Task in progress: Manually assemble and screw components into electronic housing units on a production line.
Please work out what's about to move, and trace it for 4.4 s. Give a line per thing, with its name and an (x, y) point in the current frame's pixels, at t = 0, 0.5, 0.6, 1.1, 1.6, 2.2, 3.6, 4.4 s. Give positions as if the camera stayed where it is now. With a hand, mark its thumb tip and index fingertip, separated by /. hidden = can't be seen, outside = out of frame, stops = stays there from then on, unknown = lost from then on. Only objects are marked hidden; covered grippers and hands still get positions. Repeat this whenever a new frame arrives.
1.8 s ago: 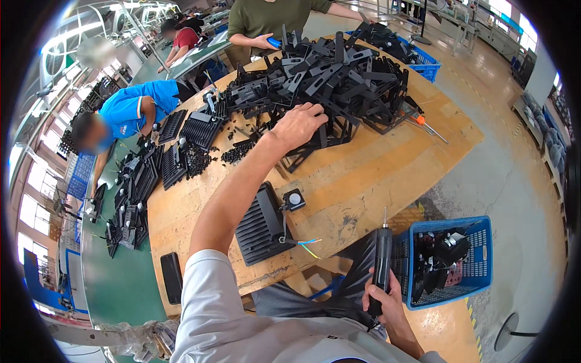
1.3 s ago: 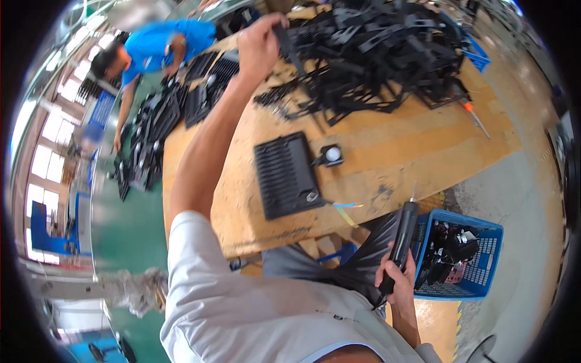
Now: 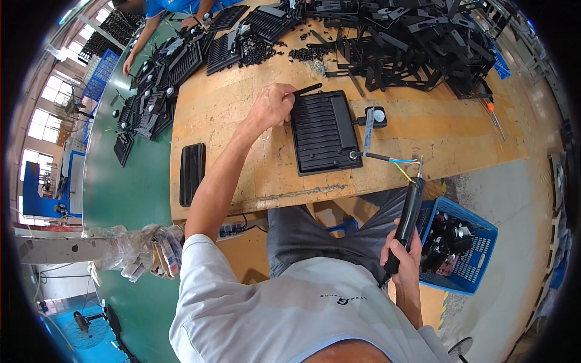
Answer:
black electric screwdriver: (407, 222) (412, 220) (412, 219) (405, 229) (367, 242) (344, 220) (356, 219) (371, 232)
small black screw: hidden hidden hidden hidden (295, 116) (308, 151) (338, 148) (357, 169)
left hand: (288, 98)/(295, 95) (282, 84)/(283, 81) (275, 71)/(276, 68) (289, 59)/(288, 57) (287, 115)/(292, 107) (297, 149)/(306, 146) (306, 135)/(311, 128) (241, 66)/(243, 66)
right hand: (391, 241)/(399, 219) (397, 240)/(399, 218) (399, 242)/(401, 218) (392, 249)/(397, 226) (360, 276)/(365, 248) (332, 257)/(346, 237) (338, 256)/(347, 229) (354, 269)/(365, 244)

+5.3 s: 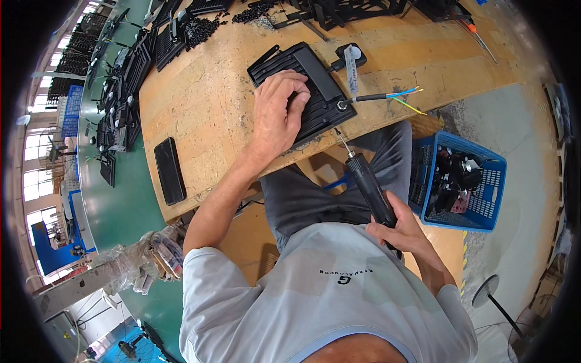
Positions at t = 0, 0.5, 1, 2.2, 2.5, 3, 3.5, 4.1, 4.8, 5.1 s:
black electric screwdriver: (372, 192) (367, 189) (362, 187) (355, 183) (355, 182) (352, 182) (350, 185) (354, 191) (358, 188) (363, 190)
small black screw: (337, 131) (332, 129) (327, 127) (319, 121) (319, 119) (319, 121) (316, 125) (328, 130) stops
left hand: (302, 96)/(302, 91) (305, 98)/(305, 94) (306, 107)/(305, 105) (309, 111)/(308, 112) (308, 111)/(308, 113) (309, 120)/(310, 116) (309, 130)/(309, 122) (316, 136)/(325, 125) (309, 135)/(314, 122) (310, 135)/(315, 122)
right hand: (365, 229)/(371, 206) (361, 225)/(367, 203) (355, 224)/(363, 203) (348, 224)/(351, 194) (347, 223)/(354, 192) (344, 222)/(351, 196) (343, 224)/(349, 198) (346, 226)/(350, 202) (352, 223)/(354, 200) (359, 224)/(359, 201)

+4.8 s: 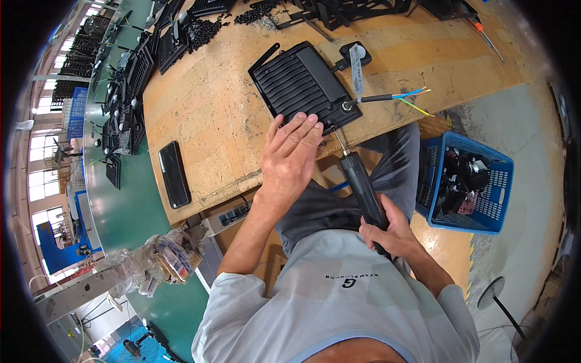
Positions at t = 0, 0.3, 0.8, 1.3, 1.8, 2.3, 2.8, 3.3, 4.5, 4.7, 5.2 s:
black electric screwdriver: (364, 192) (370, 194) (371, 188) (388, 213) (395, 199) (399, 186) (389, 176) (377, 176) (349, 207) (352, 208) (357, 194)
black ribbed floodlight housing with sensor and cable: (306, 91) (306, 91) (306, 91) (298, 89) (250, 107) (263, 111) (294, 97) stops
black U-shaped mounting bracket: (267, 103) (266, 105) (262, 104) (257, 102) (211, 96) (251, 80) (324, 77) stops
right hand: (358, 228)/(360, 204) (365, 230)/(366, 205) (366, 226)/(367, 203) (389, 244)/(393, 201) (379, 234)/(385, 200) (386, 221)/(388, 181) (378, 211)/(376, 166) (363, 212)/(364, 175) (341, 252)/(353, 220) (344, 252)/(355, 218) (346, 233)/(360, 198)

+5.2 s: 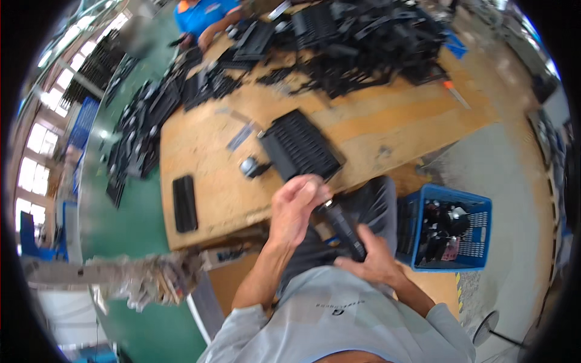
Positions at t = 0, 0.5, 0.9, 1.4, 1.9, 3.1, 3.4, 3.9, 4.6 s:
black electric screwdriver: (343, 230) (336, 233) (335, 229) (345, 218) (341, 215) (355, 213) (363, 229) (356, 237) (349, 230)
small black screw: hidden hidden hidden (322, 160) (318, 161) (333, 175) (337, 179) (324, 194) (314, 188)
left hand: (307, 184)/(314, 181) (298, 181)/(305, 180) (313, 175)/(319, 170) (316, 163)/(328, 159) (311, 167)/(324, 164) (260, 76)/(260, 76) (298, 146)/(297, 143) (307, 178)/(305, 174) (308, 184)/(308, 182)
right hand: (335, 262)/(345, 234) (332, 267)/(340, 234) (334, 263)/(343, 227) (337, 256)/(335, 221) (329, 249)/(336, 217) (344, 245)/(353, 218) (356, 260)/(360, 234) (354, 269)/(358, 247) (348, 262)/(351, 239)

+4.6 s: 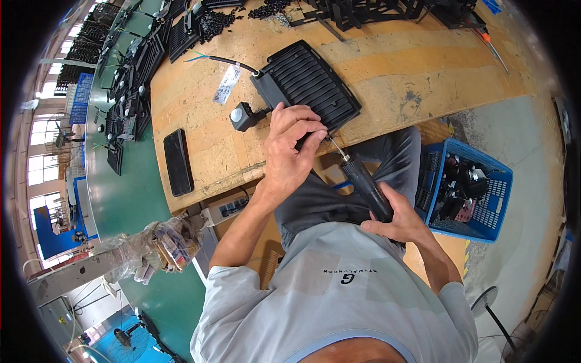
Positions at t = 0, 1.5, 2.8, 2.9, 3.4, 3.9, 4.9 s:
small black screw: (329, 135) (326, 135) (336, 126) (342, 129) (339, 129) (334, 130) (322, 132)
left hand: (320, 132)/(320, 129) (305, 141)/(313, 127) (316, 143)/(309, 127) (301, 148)/(294, 132) (240, 47)/(240, 41) (277, 19)/(278, 19) (263, 22)/(262, 22)
right hand: (362, 228)/(368, 199) (350, 229)/(357, 204) (353, 232)/(358, 199) (360, 228)/(360, 191) (361, 225)/(358, 190) (358, 229)/(363, 205) (349, 222)/(354, 206)

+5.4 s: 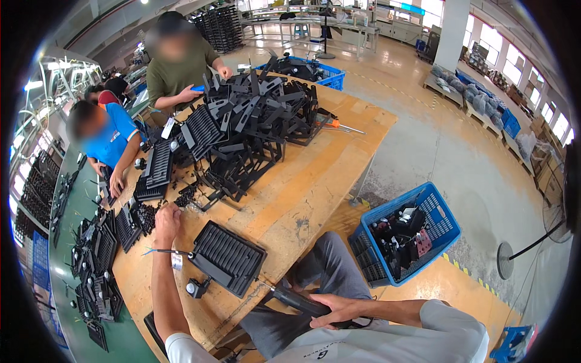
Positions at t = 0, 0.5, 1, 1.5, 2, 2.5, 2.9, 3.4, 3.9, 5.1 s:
small black screw: (257, 279) (266, 271) (270, 274) (261, 271) (254, 278) (253, 276) (254, 275) stops
left hand: (178, 210)/(177, 210) (173, 212)/(173, 211) (189, 203)/(188, 203) (130, 258)/(136, 257) (243, 273)/(239, 276) (246, 276)/(243, 275) (246, 279)/(245, 271) (241, 284)/(238, 270) (245, 283)/(243, 270) (249, 278)/(244, 270)
right hand: (311, 325)/(305, 312) (320, 323)/(311, 305) (323, 324)/(314, 306) (316, 321)/(309, 305) (312, 323)/(304, 306) (311, 325)/(301, 305) (312, 322)/(299, 302) (309, 324)/(301, 306) (303, 330)/(300, 309) (304, 325)/(300, 308)

